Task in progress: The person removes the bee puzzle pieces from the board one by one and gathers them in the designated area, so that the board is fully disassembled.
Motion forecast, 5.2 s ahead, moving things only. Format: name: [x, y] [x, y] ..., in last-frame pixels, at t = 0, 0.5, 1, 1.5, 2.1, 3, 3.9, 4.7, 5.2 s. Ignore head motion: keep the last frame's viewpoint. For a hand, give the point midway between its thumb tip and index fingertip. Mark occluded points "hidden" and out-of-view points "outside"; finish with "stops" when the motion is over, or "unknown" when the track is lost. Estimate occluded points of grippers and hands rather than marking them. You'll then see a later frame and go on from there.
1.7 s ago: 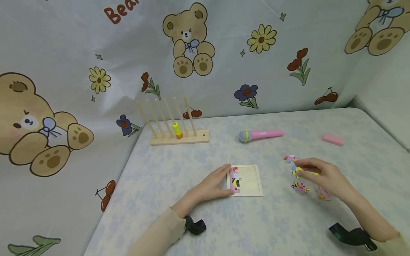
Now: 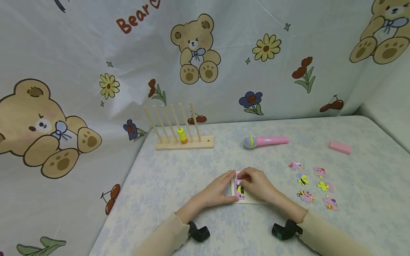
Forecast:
pink puzzle piece with red spot: [238, 178] [239, 177] [240, 177] [274, 164] [280, 167] stops
puzzle piece with bee head and wing: [240, 188] [240, 188] [240, 188] [240, 188] [240, 188] [241, 188] [240, 187] [240, 184] [265, 172]
right hand: [243, 181] [242, 180] [247, 176] [279, 164] [284, 168] [244, 186] [244, 187] [243, 185] [268, 172]

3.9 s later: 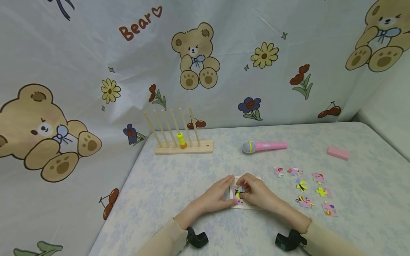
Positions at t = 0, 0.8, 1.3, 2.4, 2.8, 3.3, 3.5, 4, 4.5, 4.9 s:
puzzle piece with bee head and wing: [239, 191] [239, 188] [263, 176] [286, 187] stops
pink and yellow corner puzzle piece: [239, 201] [239, 201] [239, 201] [239, 201] [239, 201] [239, 201] [239, 202] [238, 200] [239, 199] [244, 195]
right hand: [242, 191] [242, 189] [266, 176] [281, 179] [246, 191] [241, 198] [240, 200] [238, 198] [236, 200] [243, 193]

